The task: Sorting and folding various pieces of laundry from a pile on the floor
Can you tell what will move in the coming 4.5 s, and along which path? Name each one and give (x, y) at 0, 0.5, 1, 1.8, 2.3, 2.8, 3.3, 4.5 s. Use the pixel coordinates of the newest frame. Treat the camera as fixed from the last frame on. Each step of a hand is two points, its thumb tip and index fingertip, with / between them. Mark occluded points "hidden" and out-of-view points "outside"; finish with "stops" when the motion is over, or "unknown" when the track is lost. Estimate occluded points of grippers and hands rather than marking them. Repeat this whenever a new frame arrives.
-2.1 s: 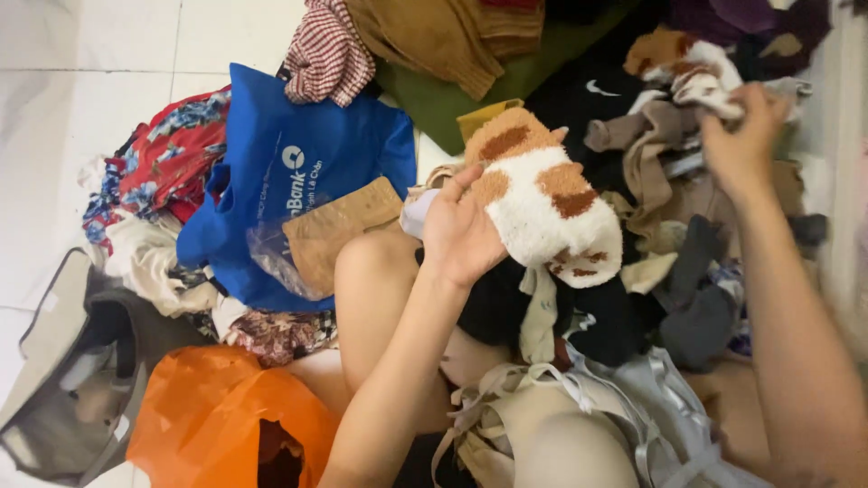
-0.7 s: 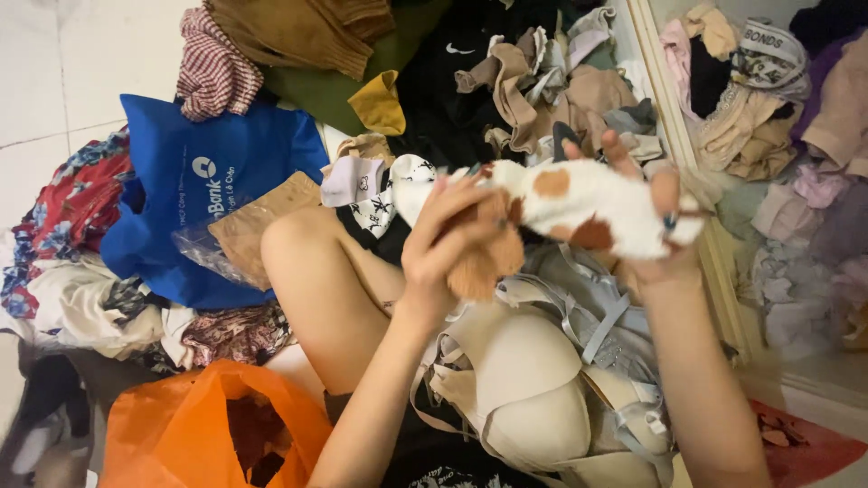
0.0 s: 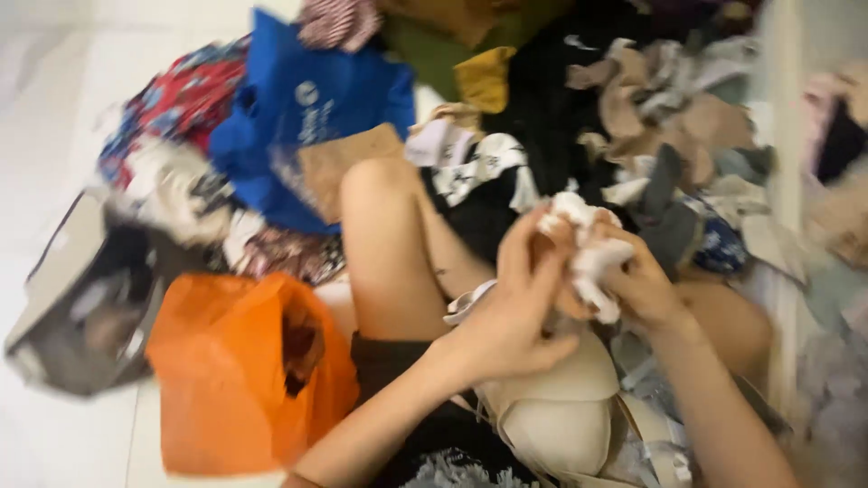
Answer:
fuzzy white and brown sock: (576, 258) (485, 314) hidden hidden hidden hidden hidden hidden
fuzzy white and brown sock: (586, 255) (473, 299) hidden hidden hidden hidden hidden hidden
beige sock: (623, 103) (623, 103) (623, 103) (623, 103) (672, 169) (627, 263) (577, 243) (565, 161)
beige sock: (707, 130) (707, 130) (707, 130) (707, 130) (707, 130) (707, 130) (719, 131) outside
left hand: (575, 326)/(571, 248) (276, 375)/(271, 351) (230, 440)/(218, 365) (439, 331)/(443, 304) (596, 210)/(637, 238) (596, 185)/(613, 197) (526, 176)/(546, 176) (544, 123)/(573, 117)
right hand: (592, 269)/(587, 245) (475, 299)/(422, 288) (273, 372)/(260, 377) (597, 137)/(639, 109) (694, 193)/(682, 180) (742, 306)/(709, 284) (713, 150)/(746, 132) outside

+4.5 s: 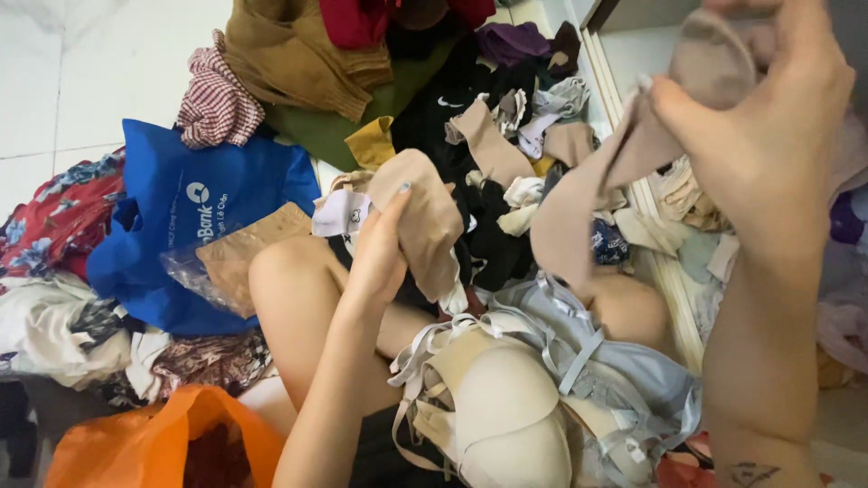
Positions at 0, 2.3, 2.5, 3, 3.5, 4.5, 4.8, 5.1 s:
beige sock: (425, 224) (450, 204) (471, 220) (535, 180) (575, 205) (565, 228) (512, 188) (481, 237)
beige sock: (635, 146) hidden (641, 298) (690, 274) (588, 199) (571, 224) (517, 182) (485, 237)
left hand: (405, 190)/(432, 178) (431, 158)/(454, 160) (472, 166)/(479, 189) (513, 146)/(512, 143) (535, 191)/(550, 164) (479, 281)/(497, 269) (399, 188)/(439, 185) (461, 221)/(451, 209)

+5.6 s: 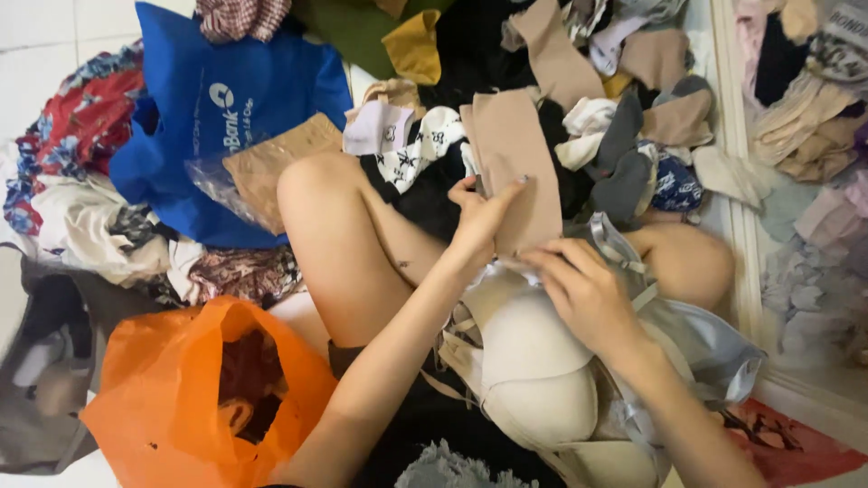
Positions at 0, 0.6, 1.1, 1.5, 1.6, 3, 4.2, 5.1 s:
beige sock: (515, 174) (509, 180) (508, 181) (514, 184) (514, 185) (505, 187) (546, 225) (506, 193)
beige sock: (519, 174) (514, 180) (512, 181) (518, 184) (518, 185) (506, 187) (548, 225) (510, 199)
left hand: (518, 183)/(475, 178) (512, 211)/(526, 214) (500, 210)/(517, 213) (505, 195)/(476, 170) (504, 188)/(477, 169) (494, 212)/(514, 214) (534, 268)/(527, 237) (505, 216)/(483, 188)
right hand: (539, 273)/(530, 253) (526, 249)/(535, 233) (532, 261)/(519, 242) (527, 273)/(516, 254) (526, 275)/(515, 257) (524, 247)/(528, 215) (598, 207)/(625, 142) (555, 234)/(566, 231)

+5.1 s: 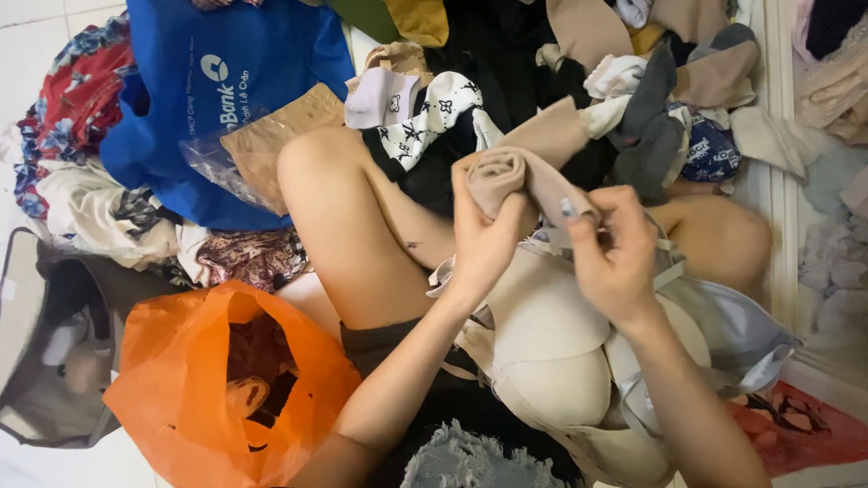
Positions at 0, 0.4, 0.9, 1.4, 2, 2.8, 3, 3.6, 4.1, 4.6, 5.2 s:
beige sock: (522, 169) (552, 161) (550, 158) (581, 175) (590, 208) (614, 226) (612, 220) (593, 225) (602, 222) (589, 227) (587, 224)
beige sock: (526, 176) (555, 164) (550, 158) (581, 175) (590, 208) (617, 226) (615, 220) (593, 225) (602, 222) (589, 227) (587, 224)
left hand: (520, 195)/(497, 164) (540, 201)/(506, 128) (549, 192)/(495, 126) (541, 214)/(518, 183) (579, 258)/(536, 204) (566, 272)/(595, 211) (572, 277)/(632, 250) (577, 264)/(581, 173) (575, 264)/(623, 182) (579, 261)/(622, 181) (574, 269)/(612, 205)
right hand: (574, 215)/(587, 212) (581, 202)/(588, 158) (574, 200)/(588, 142) (570, 214)/(611, 190) (667, 201)/(729, 184) (640, 198)/(654, 135) (633, 190)/(632, 133) (660, 163)/(625, 160) (610, 203)/(636, 139) (617, 190)/(600, 150) (602, 232)/(591, 170)

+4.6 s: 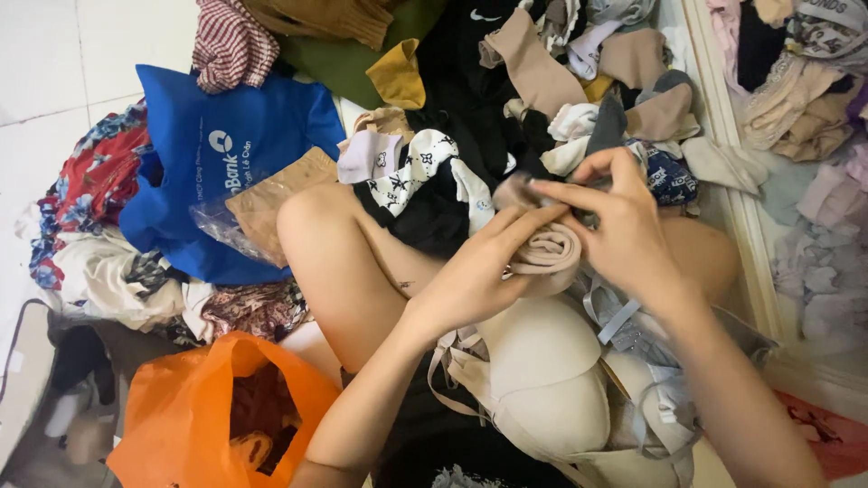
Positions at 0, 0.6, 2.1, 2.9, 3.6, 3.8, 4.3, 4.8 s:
beige sock: (541, 247) (543, 245) (496, 193) (493, 172) (494, 141) (485, 139) (500, 156) (505, 155)
beige sock: (541, 247) (543, 245) (496, 193) (493, 172) (494, 141) (485, 139) (500, 156) (505, 155)
left hand: (536, 278)/(561, 204) (533, 286)/(557, 225) (476, 191)/(479, 175) (506, 185)/(474, 153) (502, 163)/(478, 124) (496, 169)/(465, 126) (493, 175)/(490, 137) (520, 189)/(480, 133)
right hand: (564, 213)/(541, 179) (560, 253)/(543, 198) (529, 223)/(531, 195) (536, 197)/(548, 174) (510, 194)/(523, 190) (508, 192)/(521, 183) (533, 183)/(552, 168) (543, 192)/(561, 190)

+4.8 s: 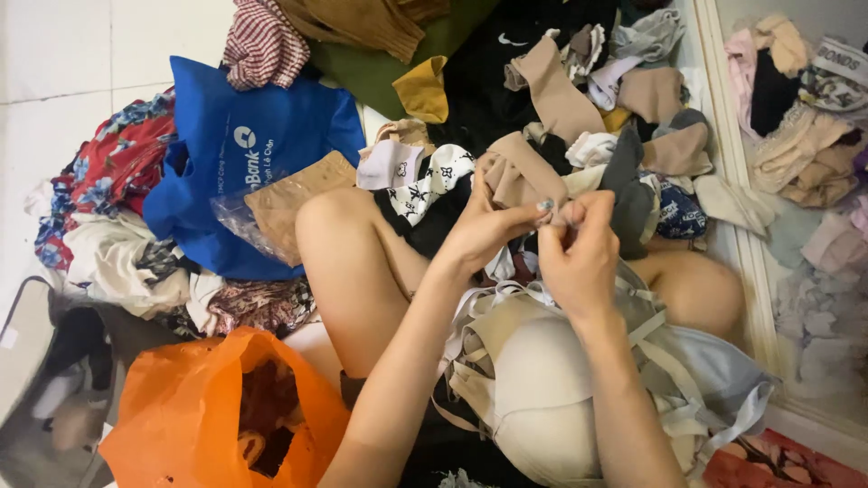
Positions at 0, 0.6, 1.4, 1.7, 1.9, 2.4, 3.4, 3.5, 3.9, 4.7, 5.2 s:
beige sock: (521, 176) (508, 179) (538, 214) (544, 223) (550, 224) (554, 219) (558, 230) (551, 223) (551, 181) (555, 186) (527, 160)
beige sock: (521, 176) (508, 179) (538, 214) (544, 223) (550, 224) (554, 219) (558, 230) (551, 223) (551, 181) (555, 186) (527, 160)
left hand: (533, 210)/(496, 153) (532, 207)/(491, 156) (548, 245)/(540, 172) (551, 243)/(546, 177) (565, 239)/(559, 192) (551, 235)/(556, 197) (547, 254)/(560, 208) (543, 249)/(554, 204) (553, 204)/(555, 141) (558, 188)/(544, 135) (512, 154)/(498, 116)
right hand: (557, 215)/(576, 214) (535, 228)/(548, 213) (547, 232)/(572, 201) (562, 219)/(578, 194) (574, 215)/(579, 198) (596, 201)/(589, 194) (583, 212)/(576, 207) (570, 214)/(569, 220) (559, 220)/(559, 203) (610, 217)/(634, 204) (541, 233)/(546, 224)

